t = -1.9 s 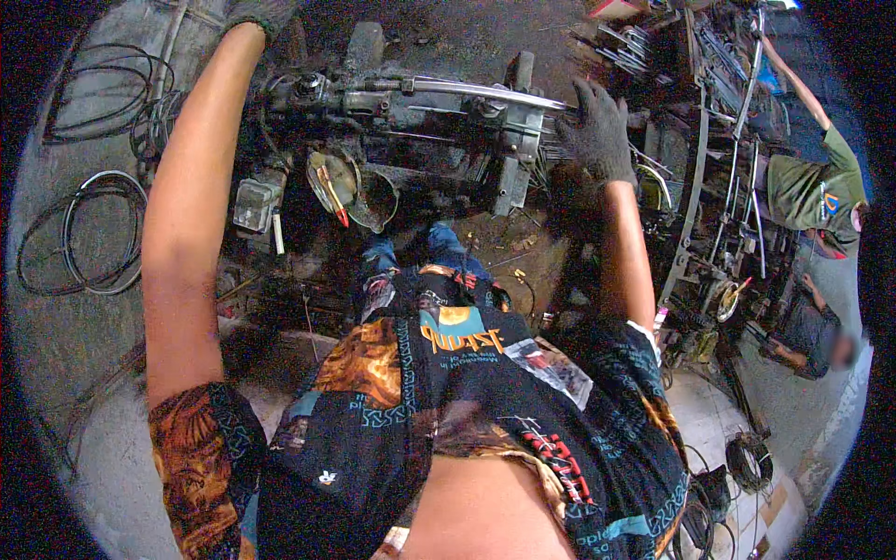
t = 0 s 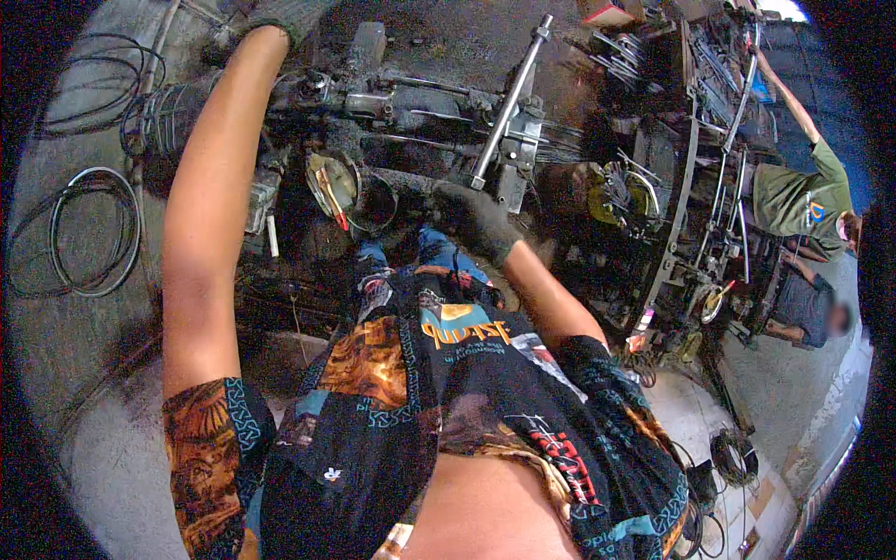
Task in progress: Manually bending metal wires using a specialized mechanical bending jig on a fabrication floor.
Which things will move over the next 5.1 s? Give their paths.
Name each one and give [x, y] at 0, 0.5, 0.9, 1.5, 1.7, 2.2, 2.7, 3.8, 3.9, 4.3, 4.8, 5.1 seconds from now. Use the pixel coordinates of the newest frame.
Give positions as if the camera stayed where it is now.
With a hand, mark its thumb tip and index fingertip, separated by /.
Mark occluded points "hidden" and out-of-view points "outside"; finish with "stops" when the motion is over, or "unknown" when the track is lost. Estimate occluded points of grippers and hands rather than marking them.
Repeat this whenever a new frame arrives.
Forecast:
small red-handled brush: [330, 196] [330, 196] [330, 196] [332, 186] [348, 196] [358, 191] [420, 135] [437, 123] [435, 125] stops
long steel jig handle bar: [511, 104] [520, 105] [502, 121] stops
right hand: [442, 200]/[439, 187] [414, 156]/[398, 155] [388, 147]/[412, 126] [357, 200]/[371, 192] [363, 217]/[371, 213] [382, 210]/[393, 207] [423, 166]/[441, 151] [433, 151]/[446, 148] [431, 156]/[442, 154] [437, 161]/[450, 149] [437, 167]/[451, 152] [430, 164]/[455, 147]

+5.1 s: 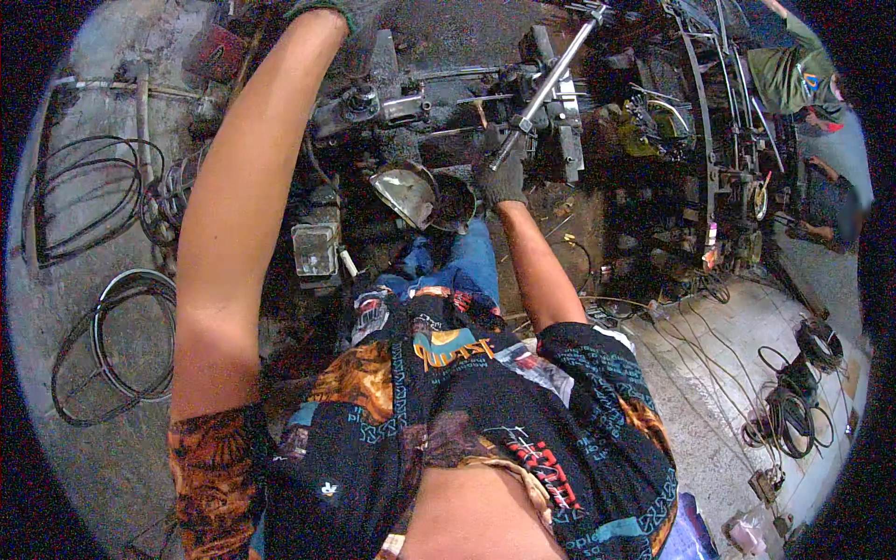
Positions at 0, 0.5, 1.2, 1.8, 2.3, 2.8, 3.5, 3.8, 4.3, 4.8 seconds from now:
small red-handled brush: [482, 115] [482, 115] [490, 108] [491, 110] [490, 134] [456, 135] [470, 132] [419, 177] [419, 196] [419, 196]
left hand: outside outside outside outside outside outside outside outside outside [349, 215]/[329, 208]
right hand: [474, 152]/[490, 129] [485, 145]/[489, 140] [488, 145]/[493, 128] [487, 143]/[495, 126] [476, 165]/[487, 157] [457, 161]/[467, 151] [466, 172]/[476, 162] [436, 209]/[440, 182] [449, 212]/[456, 183] [554, 170]/[552, 164]

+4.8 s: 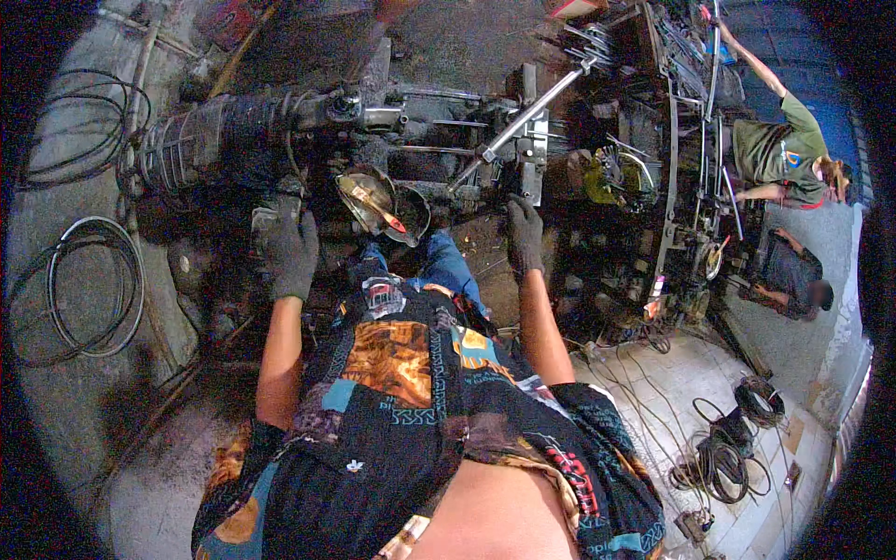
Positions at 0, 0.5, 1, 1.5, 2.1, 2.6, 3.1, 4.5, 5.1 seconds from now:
long steel jig handle bar: [521, 122] [531, 127] [528, 129] [506, 118] [491, 113] [478, 108] [473, 107] [478, 121] [474, 122]
machine lever with brown knob: [381, 28] [381, 28] [381, 28] [382, 9] [351, 13] [345, 15] [347, 12] [326, 58] [333, 50]
left hand: [308, 217]/[290, 206] [321, 253]/[312, 250] [358, 236]/[352, 231] [425, 3]/outside outside outside outside outside outside
right hand: [511, 204]/[510, 197] [529, 129]/[527, 123] [516, 126]/[527, 120] [498, 120]/[504, 117] [476, 115]/[482, 114] [461, 115]/[470, 111] [459, 115]/[465, 110] [452, 120]/[458, 115] [451, 121]/[461, 106]

